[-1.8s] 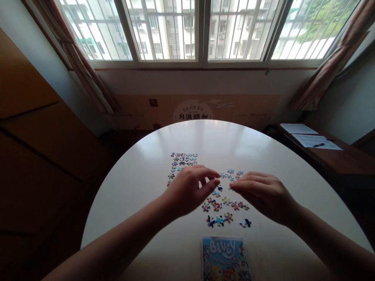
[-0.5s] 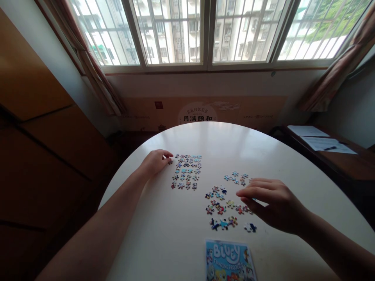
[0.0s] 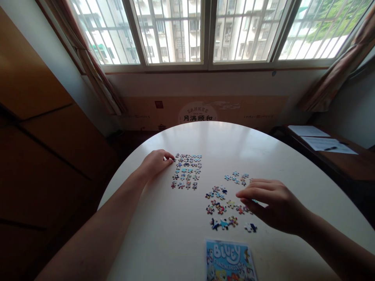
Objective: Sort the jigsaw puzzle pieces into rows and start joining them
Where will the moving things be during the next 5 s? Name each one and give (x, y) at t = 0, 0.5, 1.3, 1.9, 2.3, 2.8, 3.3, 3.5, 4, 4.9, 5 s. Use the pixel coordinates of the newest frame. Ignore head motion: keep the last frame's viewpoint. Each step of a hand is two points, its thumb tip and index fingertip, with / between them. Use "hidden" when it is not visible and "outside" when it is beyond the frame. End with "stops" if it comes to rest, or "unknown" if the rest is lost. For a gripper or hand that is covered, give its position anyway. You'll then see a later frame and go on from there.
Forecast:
dark multicolored puzzle piece: (173, 161) (175, 160) (176, 159) (177, 156) stops
navy and white puzzle piece: (251, 228) (251, 228) (251, 228) (251, 228) (251, 228) (251, 228) (252, 225) (252, 223) (259, 203) hidden hidden
left hand: (173, 161)/(174, 161) (173, 159)/(174, 159) (167, 157)/(177, 156) (182, 154)/(190, 155) (166, 142)/(172, 142) (158, 142)/(163, 138) (160, 142)/(165, 139) (161, 142)/(166, 139) (161, 143)/(165, 140) (162, 144)/(167, 143) (162, 144)/(168, 143)
right hand: (244, 200)/(239, 202) (243, 200)/(239, 202) (244, 198)/(239, 200) (246, 189)/(237, 192) (263, 185)/(251, 194) (264, 198)/(249, 204) (283, 245)/(256, 242) (288, 250)/(251, 233) (271, 210)/(259, 212) (236, 198)/(227, 185) (233, 202)/(222, 190)

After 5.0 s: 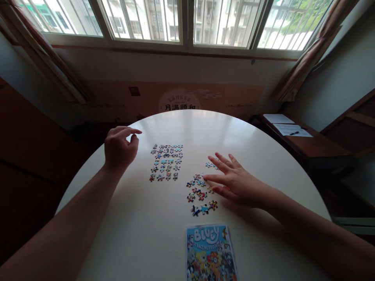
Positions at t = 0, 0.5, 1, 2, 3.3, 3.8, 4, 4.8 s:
pile of loose puzzle pieces: (204, 187) (202, 191) (203, 190) (203, 190) (208, 185) (206, 184) (215, 181) (205, 190)
left hand: (134, 136)/(141, 135) (137, 139)/(144, 136) (137, 139)/(144, 137) (138, 140)/(146, 138) (140, 140)/(148, 140) (140, 139)/(148, 139) (143, 138)/(150, 138) (169, 149)/(176, 152)
right hand: (213, 189)/(203, 179) (206, 189)/(197, 178) (209, 189)/(201, 184) (206, 192)/(197, 179) (204, 209)/(191, 200) (217, 185)/(202, 178) (224, 162)/(213, 153) (206, 191)/(196, 177)

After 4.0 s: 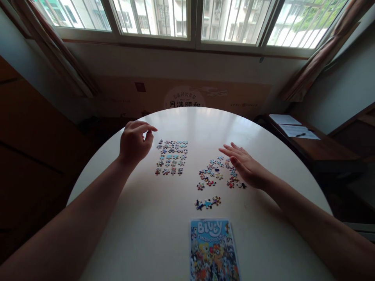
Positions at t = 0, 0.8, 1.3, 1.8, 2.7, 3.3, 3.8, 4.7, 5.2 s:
pile of loose puzzle pieces: (219, 177) (208, 186) (215, 184) stops
purple patterned puzzle piece: hidden hidden hidden (198, 175) (147, 138) (158, 147) stops
light blue puzzle piece: hidden hidden hidden (211, 165) (204, 147) (203, 145) (203, 145) (200, 144) (199, 143)
left hand: (149, 133)/(156, 133) (175, 144)/(182, 147) (184, 186)/(194, 183) (186, 191)/(194, 184) (147, 137)/(150, 136) (157, 142)/(158, 141) (158, 145)/(160, 143) (147, 133)/(151, 136) (150, 133)/(151, 137)
right hand: (229, 159)/(218, 150) (210, 186)/(200, 172) (222, 169)/(209, 164) (223, 163)/(211, 165) (205, 146)/(206, 149) (206, 145)/(202, 149) (206, 145)/(202, 148) (205, 145)/(197, 143) (204, 146)/(197, 146)

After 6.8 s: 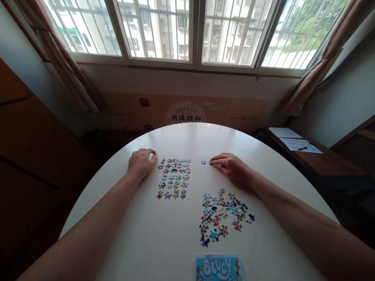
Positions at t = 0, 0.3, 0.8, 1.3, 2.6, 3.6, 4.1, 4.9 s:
pale multicolored puzzle piece: (221, 191) (221, 191) (221, 191) (221, 191) (221, 191) (221, 191) (221, 190) (219, 162)
right hand: (217, 164)/(208, 166) (215, 164)/(206, 166) (216, 165)/(207, 166) (214, 167)/(209, 168) (218, 164)/(215, 165) (214, 163)/(213, 164) (223, 191)/(223, 189) (221, 161)/(217, 164)

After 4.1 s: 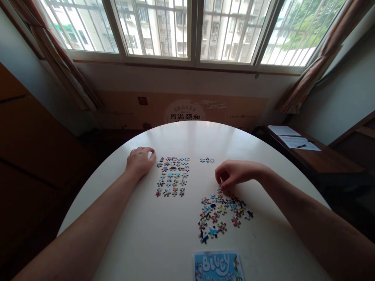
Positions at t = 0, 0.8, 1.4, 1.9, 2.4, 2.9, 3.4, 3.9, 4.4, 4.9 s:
pale multicolored puzzle piece: (220, 188) (219, 160) stops
orange and blue puzzle piece: hidden hidden hidden (205, 201) (204, 199) (206, 174) (204, 171) (203, 168) stops
right hand: (222, 189)/(222, 187) (220, 159)/(216, 162) (219, 160)/(215, 162) (220, 156)/(216, 156) (204, 202)/(204, 201) (206, 173)/(205, 174) (207, 171)/(205, 176) (206, 171)/(202, 173) (205, 169)/(201, 171) (206, 166)/(201, 167)

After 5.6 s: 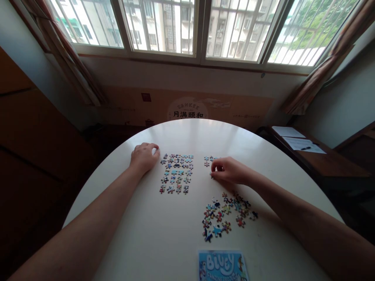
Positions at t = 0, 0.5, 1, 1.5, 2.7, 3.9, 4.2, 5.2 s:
blue-gray puzzle piece: (212, 175) (213, 171) (213, 166) stops
right hand: (213, 175)/(213, 176) (216, 172)/(213, 174) (216, 168)/(212, 169) (215, 168)/(211, 169) (225, 169)/(223, 174) (224, 170)/(220, 172) (222, 168)/(217, 169) (221, 167)/(215, 167)

